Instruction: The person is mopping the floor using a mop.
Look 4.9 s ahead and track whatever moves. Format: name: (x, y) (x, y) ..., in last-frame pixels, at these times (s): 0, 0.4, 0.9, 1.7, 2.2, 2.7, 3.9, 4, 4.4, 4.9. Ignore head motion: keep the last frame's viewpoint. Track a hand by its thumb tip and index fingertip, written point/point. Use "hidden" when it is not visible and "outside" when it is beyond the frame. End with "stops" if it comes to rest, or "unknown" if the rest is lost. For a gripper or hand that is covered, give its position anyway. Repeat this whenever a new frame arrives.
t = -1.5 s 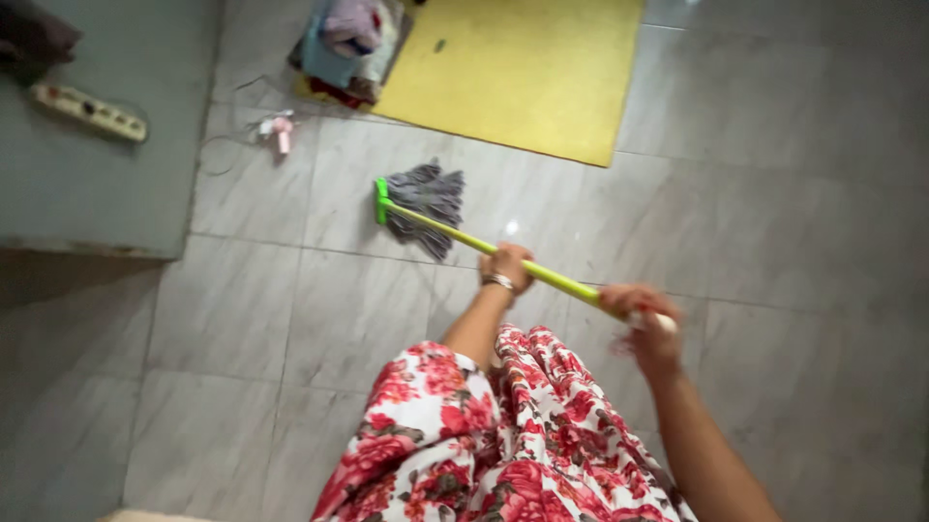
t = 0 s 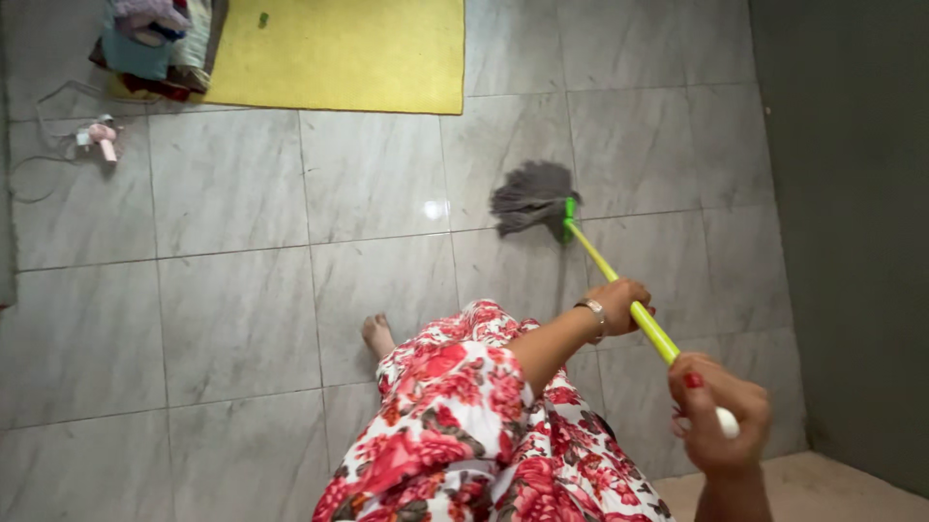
string mop with yellow-green handle: (604, 268) (563, 282) (371, 282) (374, 310) (612, 273) (620, 278) (320, 343) (356, 337) (570, 287) (702, 273)
left hand: (651, 317)/(639, 315) (641, 331)/(638, 325) (461, 294)/(461, 292) (457, 311)/(453, 314) (662, 329)/(659, 322) (688, 337)/(686, 328) (401, 338)/(399, 339) (439, 334)/(436, 334) (638, 327)/(633, 325) (740, 345)/(738, 338)
right hand: (700, 375)/(693, 402) (750, 381)/(756, 413) (556, 320)/(558, 332) (568, 339)/(542, 335) (774, 375)/(751, 385) (807, 365)/(775, 375) (483, 353)/(468, 361) (543, 356)/(526, 345) (823, 365)/(794, 391) (846, 364)/(828, 380)

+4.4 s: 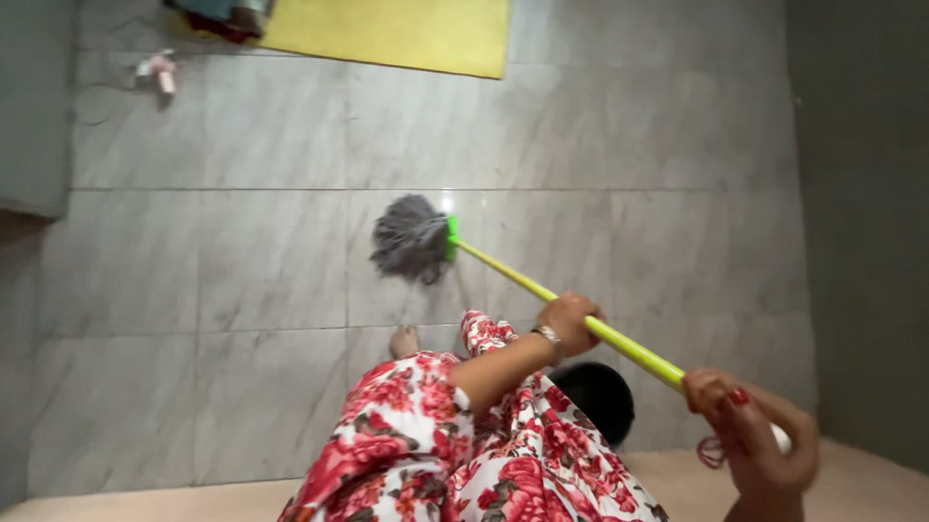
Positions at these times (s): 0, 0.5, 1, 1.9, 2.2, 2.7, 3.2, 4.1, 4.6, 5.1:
string mop with yellow-green handle: (531, 286) (667, 284) (518, 302) (335, 325) (480, 312) (641, 313) (560, 331) (334, 330) (537, 327) (510, 327)
left hand: (600, 329)/(596, 327) (700, 357)/(699, 349) (607, 340)/(603, 338) (417, 328)/(412, 330) (566, 341)/(562, 341) (694, 385)/(692, 378) (634, 385)/(629, 379) (413, 325)/(415, 326) (614, 362)/(605, 358) (560, 369)/(555, 358)
right hand: (740, 396)/(712, 416) (773, 394)/(754, 407) (765, 365)/(751, 404) (513, 332)/(493, 328) (735, 377)/(698, 366) (764, 419)/(754, 435) (723, 415)/(718, 411) (484, 338)/(471, 347) (641, 422)/(639, 433) (542, 469)/(545, 470)

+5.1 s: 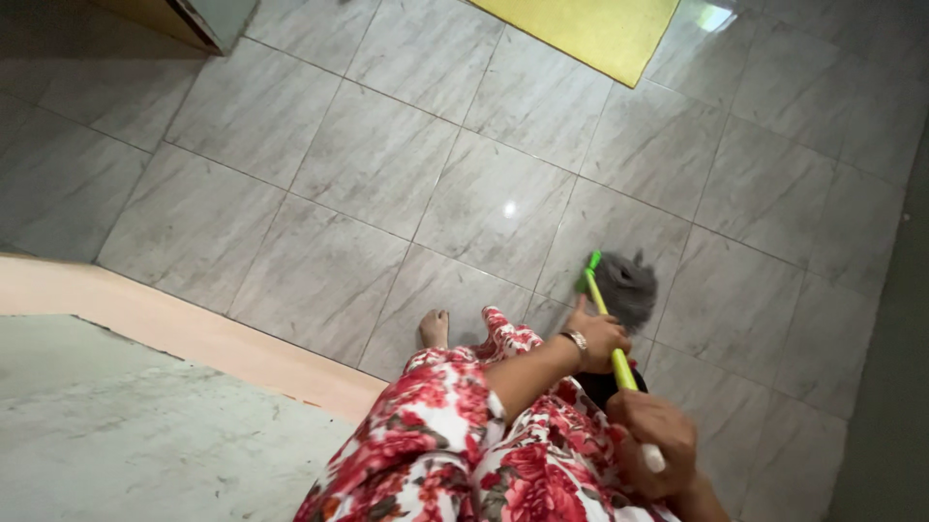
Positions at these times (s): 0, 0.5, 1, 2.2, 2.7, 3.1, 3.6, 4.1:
string mop with yellow-green handle: (602, 309) (430, 244) (440, 252) (513, 308) (360, 252) (496, 286) (672, 368) (585, 296)
left hand: (619, 369)/(616, 358) (483, 288)/(482, 273) (512, 280)/(504, 287) (583, 361)/(565, 360) (423, 281)/(417, 274) (561, 312)/(550, 320) (699, 431)/(682, 420) (631, 351)/(612, 348)
right hand: (622, 432)/(622, 434) (535, 315)/(527, 324) (608, 317)/(595, 305) (658, 478)/(650, 486) (460, 321)/(460, 331) (650, 365)/(625, 372) (703, 471)/(700, 479) (657, 442)/(658, 453)

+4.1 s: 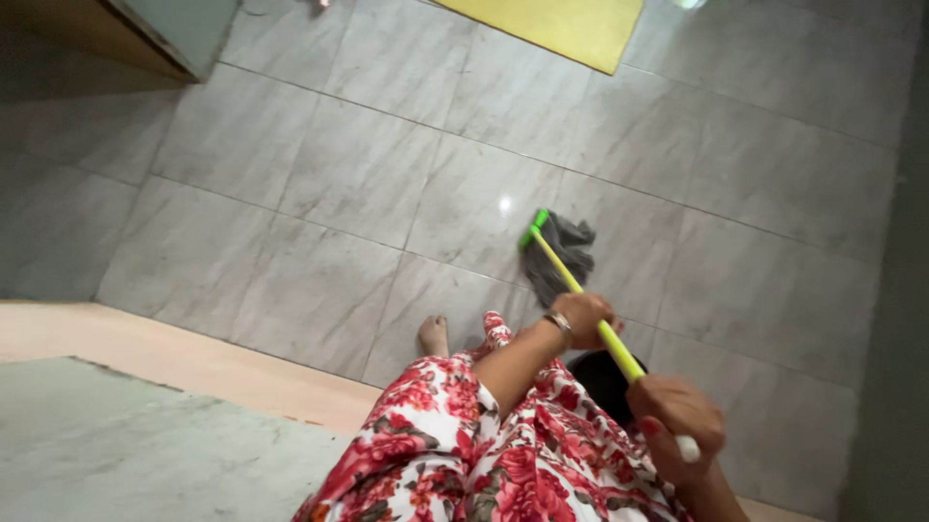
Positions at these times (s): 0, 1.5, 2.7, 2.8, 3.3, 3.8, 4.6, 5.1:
string mop with yellow-green handle: (569, 278) (660, 328) (372, 261) (385, 269) (582, 303) (659, 345) (401, 264) (430, 301)
left hand: (622, 330)/(605, 329) (680, 382)/(662, 376) (441, 275)/(434, 282) (455, 280)/(447, 289) (639, 350)/(626, 351) (673, 407)/(661, 400) (456, 294)/(452, 302) (490, 314)/(480, 326)
right hand: (645, 415)/(648, 427) (667, 443)/(681, 463) (484, 301)/(493, 321) (510, 302)/(515, 326) (728, 416)/(716, 439) (660, 454)/(675, 474) (476, 399)/(506, 403) (552, 373)/(561, 393)

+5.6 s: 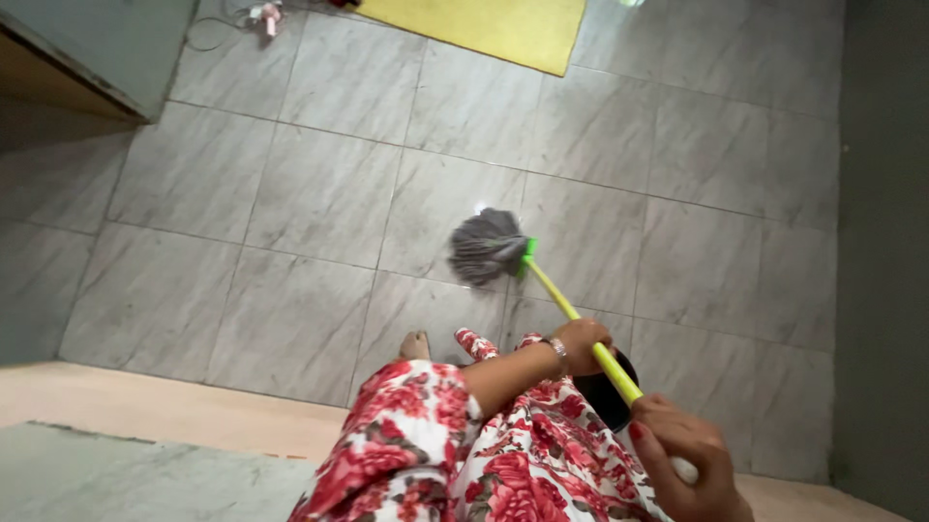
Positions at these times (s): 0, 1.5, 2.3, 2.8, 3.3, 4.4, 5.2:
string mop with yellow-green handle: (563, 303) (326, 301) (591, 315) (494, 285) (322, 281) (582, 314) (376, 258)
left hand: (615, 356)/(600, 355) (409, 308)/(402, 320) (615, 369)/(602, 366) (540, 337)/(529, 336) (389, 302)/(383, 313) (610, 373)/(597, 370) (437, 294)/(430, 299)
right hand: (640, 425)/(645, 451) (437, 325)/(453, 347) (572, 419)/(581, 438) (499, 429)/(519, 436) (400, 387)/(425, 387) (566, 429)/(574, 446) (415, 382)/(434, 379)

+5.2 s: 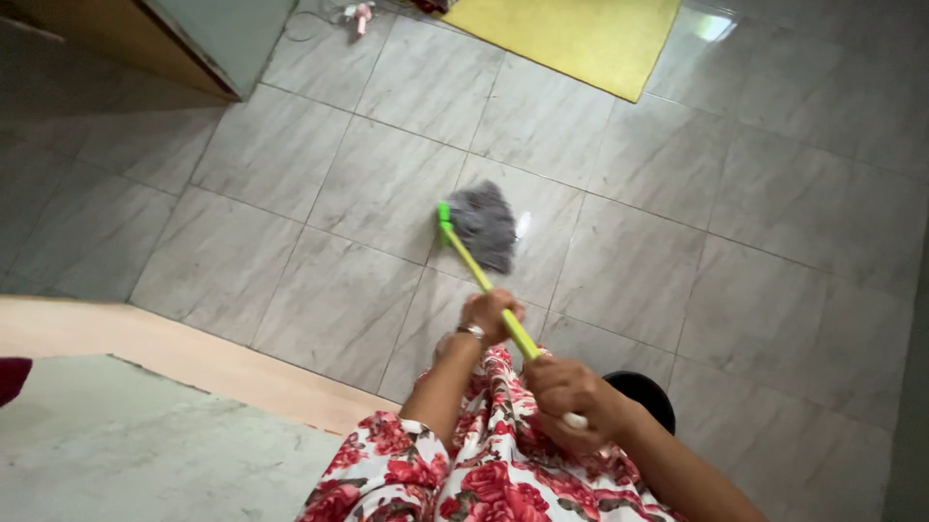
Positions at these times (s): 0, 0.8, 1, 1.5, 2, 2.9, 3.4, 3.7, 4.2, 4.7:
string mop with yellow-green handle: (479, 276) (479, 293) (571, 305) (659, 341) (493, 280) (499, 287) (667, 338) (651, 344) (474, 283) (398, 285)
left hand: (522, 314)/(512, 318) (538, 324)/(528, 333) (617, 356)/(602, 359) (662, 402)/(645, 397) (533, 339)/(518, 339) (554, 330)/(541, 333) (670, 403)/(654, 392) (651, 408)/(638, 400) (516, 338)/(504, 337) (460, 306)/(450, 314)
right hand: (542, 418)/(562, 418) (588, 401)/(593, 413) (667, 443)/(684, 465) (640, 460)/(655, 475) (540, 457)/(559, 450) (591, 411)/(603, 418) (637, 457)/(646, 465) (622, 459)/(641, 466) (530, 444)/(553, 442) (507, 361)/(519, 372)

